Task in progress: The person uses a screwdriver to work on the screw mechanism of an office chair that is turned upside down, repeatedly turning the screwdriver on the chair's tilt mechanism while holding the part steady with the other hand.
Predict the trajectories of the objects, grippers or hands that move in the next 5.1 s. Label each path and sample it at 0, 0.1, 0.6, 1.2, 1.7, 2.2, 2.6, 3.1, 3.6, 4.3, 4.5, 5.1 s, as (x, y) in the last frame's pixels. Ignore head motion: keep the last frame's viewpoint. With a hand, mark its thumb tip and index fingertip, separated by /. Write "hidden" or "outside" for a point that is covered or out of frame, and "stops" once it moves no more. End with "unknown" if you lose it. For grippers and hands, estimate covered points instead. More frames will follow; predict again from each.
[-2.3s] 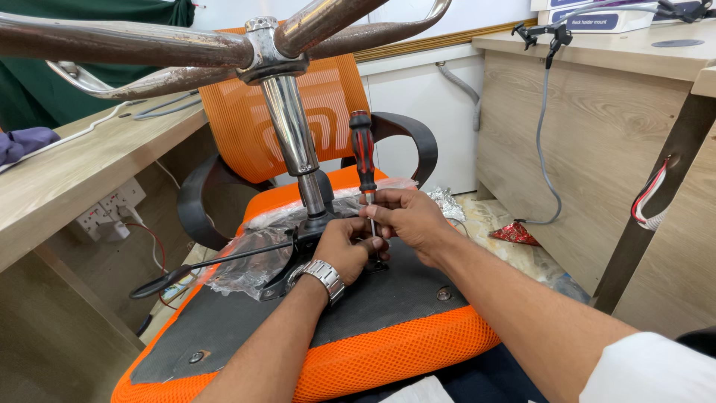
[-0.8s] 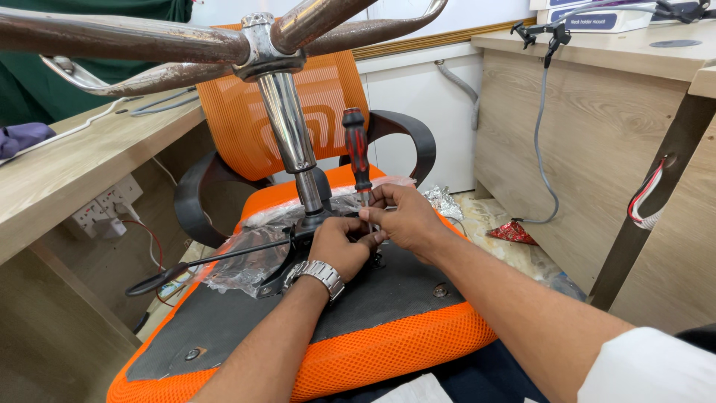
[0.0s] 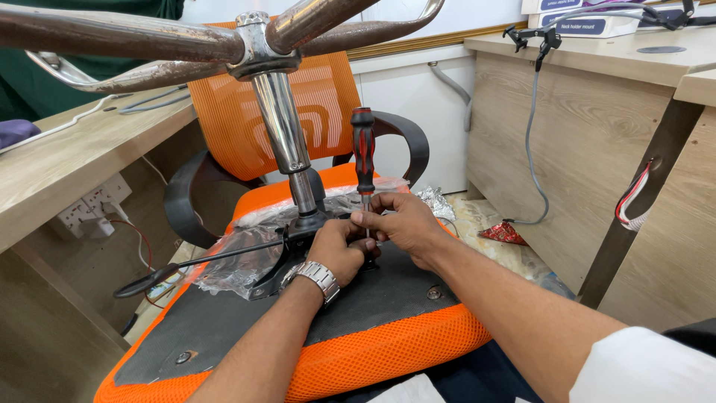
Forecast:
red and black screwdriver: (365, 177) (365, 176) (356, 178) (336, 184) (346, 181) (342, 180) (347, 181) stops
right hand: (355, 214)/(363, 222) (358, 207)/(361, 216) (351, 211)/(351, 205) (343, 193)/(342, 195) (344, 194)/(345, 193) (351, 185)/(346, 198) (357, 179)/(351, 193) (360, 180)/(349, 193) (365, 180)/(353, 189) (360, 178)/(354, 191) (365, 176)/(356, 186) (360, 180)/(352, 189)

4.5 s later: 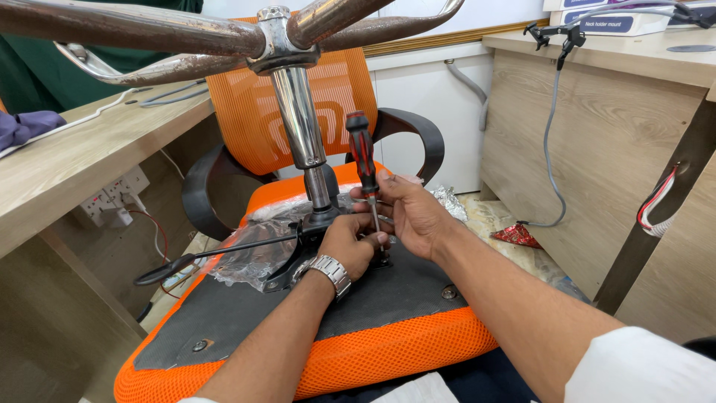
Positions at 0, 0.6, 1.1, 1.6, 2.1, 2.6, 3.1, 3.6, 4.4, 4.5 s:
left hand: (385, 235)/(389, 232) (386, 234)/(391, 231) (386, 237)/(390, 236) (390, 237)/(393, 232) (384, 238)/(391, 232) (386, 237)/(386, 236) (389, 239)/(381, 238) (391, 255)/(381, 245) stops
right hand: (380, 172)/(371, 182) (375, 176)/(367, 185) (371, 183)/(363, 188) (375, 179)/(375, 185) (377, 171)/(362, 188) (374, 179)/(357, 192) (375, 185)/(370, 192) (379, 173)/(369, 196) (364, 190)/(356, 195) (364, 189)/(357, 197)

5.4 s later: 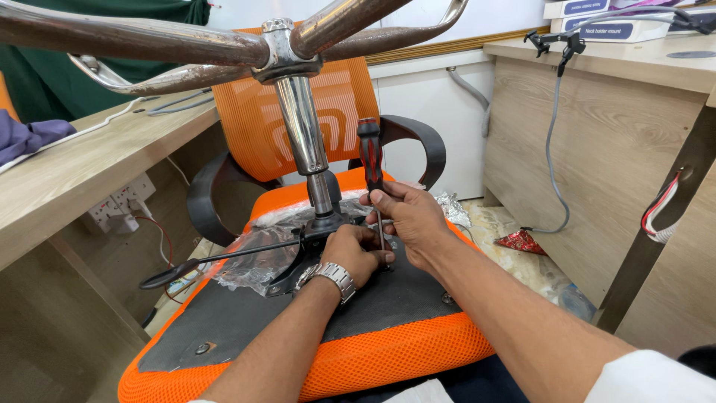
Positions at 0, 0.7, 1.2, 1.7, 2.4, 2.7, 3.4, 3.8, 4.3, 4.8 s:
red and black screwdriver: (375, 184) (377, 183) (373, 183) (377, 183) (370, 190) (342, 212) (374, 187) (383, 181) stops
left hand: (391, 258)/(384, 250) (391, 257)/(384, 249) (305, 262)/(314, 254) (390, 249)/(383, 240) (384, 262)/(375, 257) (361, 286)/(347, 284) (384, 256)/(377, 251) (392, 249)/(384, 248) (399, 255)/(387, 253) (398, 265)/(387, 258)
right hand: (374, 192)/(367, 189) (366, 189)/(366, 195) (365, 192)/(363, 197) (366, 195)/(369, 197) (364, 200)/(363, 213) (338, 226)/(337, 236) (374, 195)/(367, 207) (384, 188)/(380, 194) (376, 193)/(372, 199) (380, 185)/(371, 197)

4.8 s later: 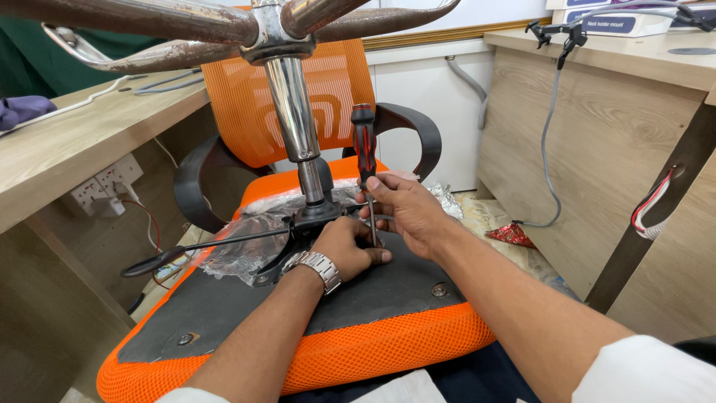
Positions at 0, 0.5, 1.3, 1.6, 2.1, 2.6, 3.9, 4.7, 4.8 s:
left hand: (385, 259)/(373, 251) (381, 256)/(376, 247) (382, 257)/(374, 250) (382, 256)/(373, 250) (383, 256)/(372, 249) (383, 247)/(377, 239) (379, 248)/(376, 245) (381, 236)/(385, 240) (381, 237)/(386, 238)
right hand: (369, 175)/(360, 187) (366, 179)/(353, 188) (356, 192)/(354, 189) (355, 199)/(353, 198) (362, 176)/(353, 185) (371, 176)/(358, 185) (373, 171)/(364, 182) (366, 182)/(357, 188) (363, 185)/(357, 187)

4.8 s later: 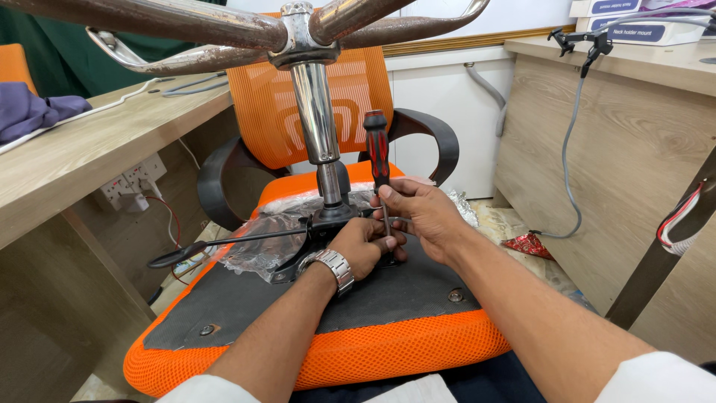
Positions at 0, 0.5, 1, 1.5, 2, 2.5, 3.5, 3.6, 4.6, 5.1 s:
left hand: (398, 239)/(402, 241) (401, 244)/(393, 237) (403, 243)/(391, 239) (405, 247)/(387, 246) (408, 250)/(383, 249) (398, 247)/(393, 243) (401, 248)/(396, 242) (400, 249)/(395, 244) (399, 241)/(397, 242) (398, 242)/(393, 240)
right hand: (382, 187)/(376, 189) (376, 192)/(379, 194) (383, 185)/(386, 191) (380, 189)/(381, 198) (392, 178)/(380, 195) (397, 178)/(381, 187) (390, 181)/(381, 190) (393, 180)/(382, 192) stops

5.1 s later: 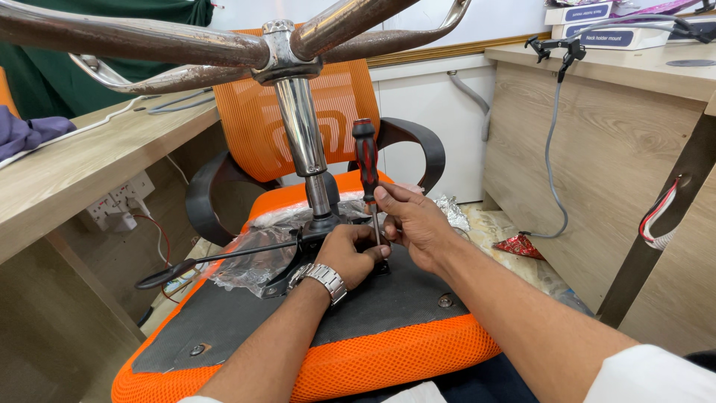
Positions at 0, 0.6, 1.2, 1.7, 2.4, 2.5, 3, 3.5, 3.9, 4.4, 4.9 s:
left hand: (388, 251)/(383, 249) (387, 255)/(380, 253) (390, 257)/(384, 252) (389, 259)/(387, 253) (390, 262)/(380, 258) (392, 264)/(375, 261) (392, 267)/(376, 264) (394, 269)/(377, 262) (387, 254)/(385, 246) stops

